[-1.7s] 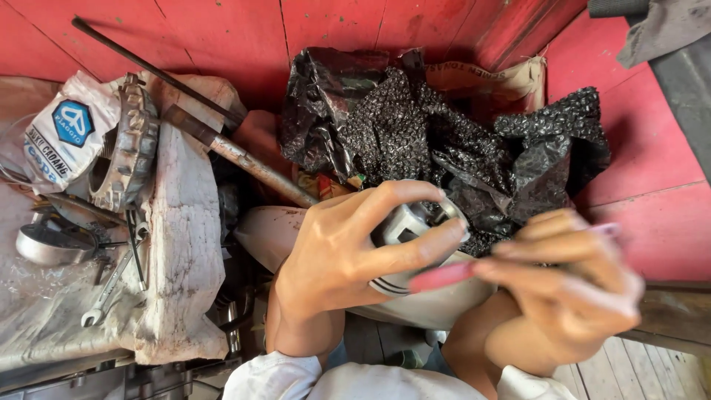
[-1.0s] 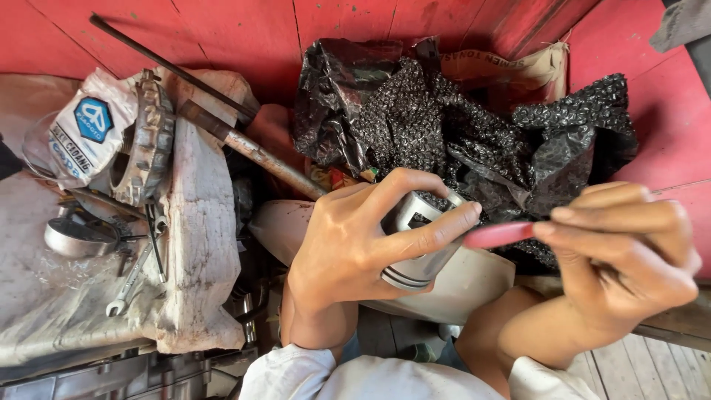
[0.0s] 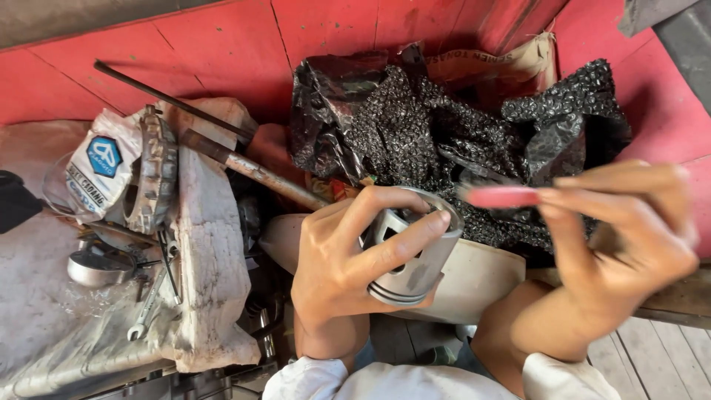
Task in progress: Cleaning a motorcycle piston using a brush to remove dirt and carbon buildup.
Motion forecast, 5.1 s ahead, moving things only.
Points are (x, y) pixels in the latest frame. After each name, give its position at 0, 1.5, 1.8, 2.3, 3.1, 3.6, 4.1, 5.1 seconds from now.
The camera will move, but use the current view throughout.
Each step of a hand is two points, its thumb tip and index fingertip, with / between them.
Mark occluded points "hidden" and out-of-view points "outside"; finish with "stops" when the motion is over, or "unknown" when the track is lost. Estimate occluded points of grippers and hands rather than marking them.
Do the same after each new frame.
silver metal piston: (413, 251) (403, 283) (418, 286) (409, 288) (437, 306) (430, 303) (427, 308) (437, 341)
red-handled brush: (561, 194) (520, 283) (525, 286) (529, 279) (553, 295) (571, 268) (573, 261) (588, 292)
left hand: (437, 253)/(445, 217) (410, 297)/(375, 267) (424, 351)/(383, 257) (422, 380)/(374, 246) (443, 376)/(406, 272) (446, 375)/(401, 258) (437, 381)/(399, 271) (430, 399)/(423, 311)
right hand: (539, 191)/(558, 191) (489, 320)/(495, 301) (505, 301)/(510, 301) (506, 311)/(516, 294) (544, 318)/(536, 311) (540, 269)/(570, 276) (543, 270)/(565, 265) (569, 298)/(601, 280)

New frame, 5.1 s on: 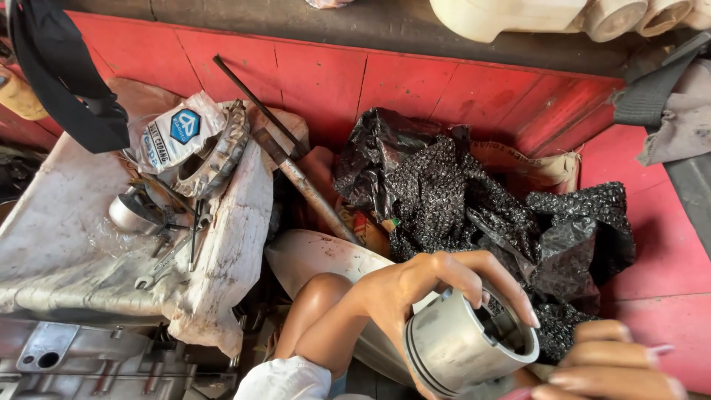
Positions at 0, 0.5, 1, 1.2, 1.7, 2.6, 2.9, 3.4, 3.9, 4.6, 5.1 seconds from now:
silver metal piston: (469, 340) (462, 333) (464, 321) (466, 318) (484, 312) (466, 309) (473, 307) (468, 306) (472, 310) (466, 306) (470, 315)
red-handled brush: (583, 373) (611, 352) (601, 339) (521, 364) (583, 344) (560, 348) (592, 347) (551, 350) (574, 350) (542, 345) (546, 352)
left hand: (444, 399)/(471, 304) (442, 395)/(468, 295) (446, 389)/(465, 282) (441, 380)/(469, 281) (483, 387)/(483, 273) (484, 366)/(486, 317) (494, 377)/(479, 283) (485, 353)/(467, 280) (489, 329)/(462, 283) (478, 328)/(461, 281) (483, 341)/(470, 289)
right hand: (564, 376)/(597, 363) (595, 359)/(611, 349) (573, 344)/(591, 349) (505, 375)/(509, 366) (557, 357)/(552, 350) (540, 379)/(535, 365) (593, 364)/(562, 353) (538, 385)/(526, 370) (546, 374)/(552, 364) (518, 391)/(517, 367) (516, 362)/(515, 363)

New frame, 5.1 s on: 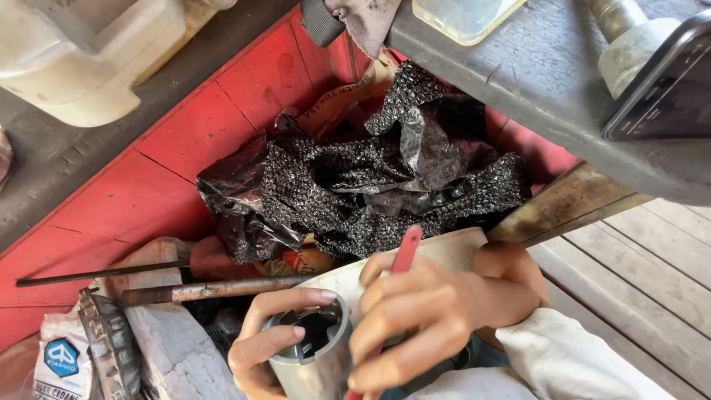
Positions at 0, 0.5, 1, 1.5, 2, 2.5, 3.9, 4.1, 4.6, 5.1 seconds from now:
silver metal piston: (311, 351) (308, 350) (321, 341) (313, 339) (320, 345) (328, 342) (311, 352) (320, 352) (329, 345) (319, 343)
red-handled brush: (378, 326) (391, 307) (406, 277) (415, 273) (403, 305) (389, 327) (411, 250) (397, 319) (406, 308) (415, 251)
left hand: (344, 353)/(291, 334) (327, 334)/(282, 334) (341, 337)/(296, 322) (327, 340)/(293, 325) (331, 340)/(303, 334) (372, 373)/(313, 318) outside/(288, 331) outside/(303, 327) outside/(311, 321) (372, 397)/(301, 317)
right hand: (356, 368)/(354, 371) (365, 359)/(370, 354) (388, 340)/(382, 314) (391, 323)/(394, 305) (383, 350)/(395, 354) (372, 381)/(376, 354) (394, 293)/(412, 271) (394, 362)/(398, 329) (394, 355)/(401, 329) (401, 290)/(417, 274)

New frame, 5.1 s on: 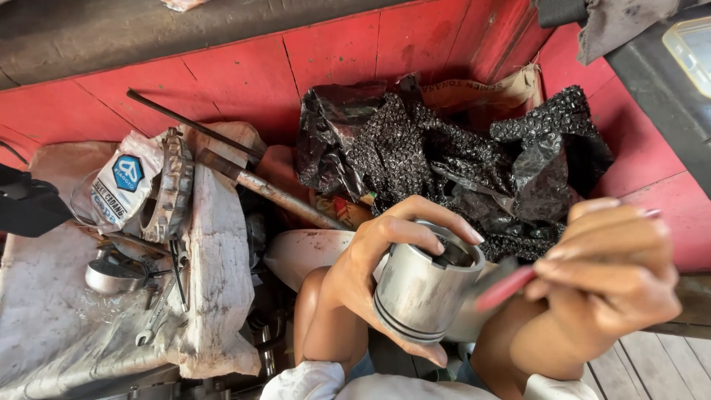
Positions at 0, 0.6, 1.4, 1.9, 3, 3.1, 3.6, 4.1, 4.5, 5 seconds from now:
silver metal piston: (427, 284) (428, 267) (432, 251) (439, 237) (434, 229) (437, 228) (439, 231) (441, 251) (444, 266) (433, 252)
red-handled brush: (561, 262) (531, 275) (541, 243) (501, 248) (518, 214) (496, 227) (530, 217) (566, 220) (578, 238) (557, 243)
left hand: (439, 362)/(440, 251) (443, 337)/(434, 232) (450, 315)/(437, 219) (468, 290)/(449, 207) (445, 236)/(444, 198) (451, 234)/(446, 200) (450, 242)/(449, 206) (459, 270)/(457, 219) (460, 291)/(462, 234) (453, 278)/(453, 223)
right hand: (516, 288)/(547, 283) (497, 281)/(518, 282) (501, 262)/(526, 246) (473, 256)/(488, 243) (474, 232)/(489, 217) (461, 255)/(465, 234) (479, 246)/(496, 225) (497, 247)/(527, 225) (514, 258)/(544, 252) (491, 256)/(516, 248)

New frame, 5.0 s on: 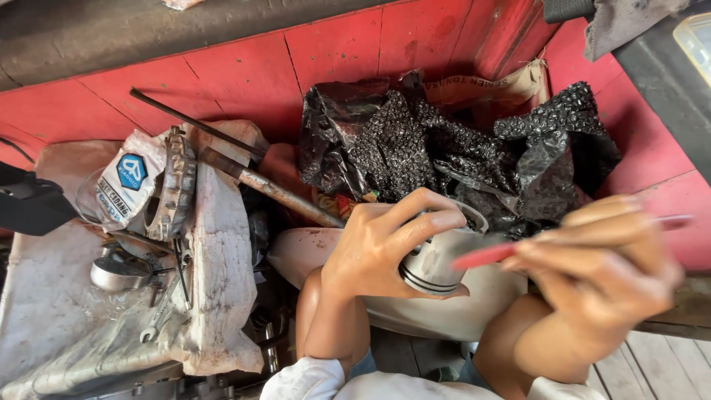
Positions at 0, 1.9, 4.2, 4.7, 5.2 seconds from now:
silver metal piston: (440, 251) (480, 325) outside outside (507, 385)
red-handled brush: (567, 242) outside hidden outside (549, 399)
left hand: (460, 278)/(459, 221) (529, 389)/(483, 306) outside outside/(503, 373) outside/(525, 345)
right hand: (499, 256)/(524, 247) outside unknown

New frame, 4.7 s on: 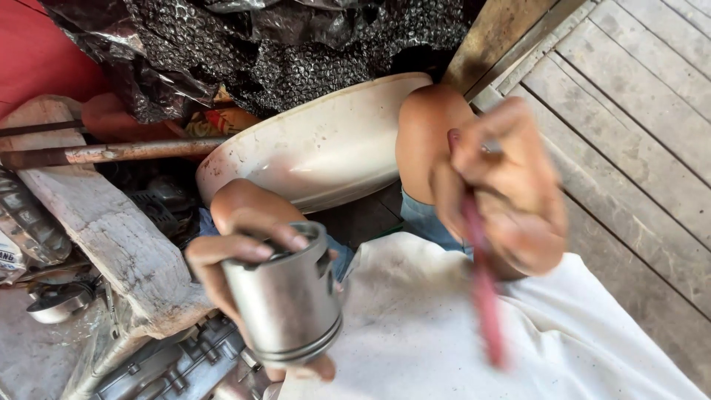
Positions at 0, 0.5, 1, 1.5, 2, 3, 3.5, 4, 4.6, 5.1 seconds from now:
silver metal piston: (284, 296) (334, 231) (316, 246) (249, 279) (270, 266) (268, 277) (280, 269) (321, 247) (296, 249) (275, 253)
red-handled brush: (477, 250) (409, 212) (408, 192) (316, 253) (357, 239) (333, 228) (339, 256) (387, 211) (350, 227) (329, 235)
left hand: (334, 333)/(283, 231) (382, 277)/(327, 182) (365, 293)/(307, 196) (307, 314)/(243, 252) (324, 304)/(259, 232) (321, 306)/(253, 248) (336, 297)/(265, 241) (372, 278)/(310, 212) (349, 280)/(285, 216) (325, 278)/(261, 224)
right hand: (489, 228)/(482, 186) (406, 219)/(405, 217) (398, 208)/(395, 211) (319, 266)/(303, 278) (358, 254)/(346, 259) (330, 248)/(313, 259) (341, 264)/(329, 274) (384, 216)/(378, 222) (349, 235)/(338, 242) (329, 248)/(318, 248)

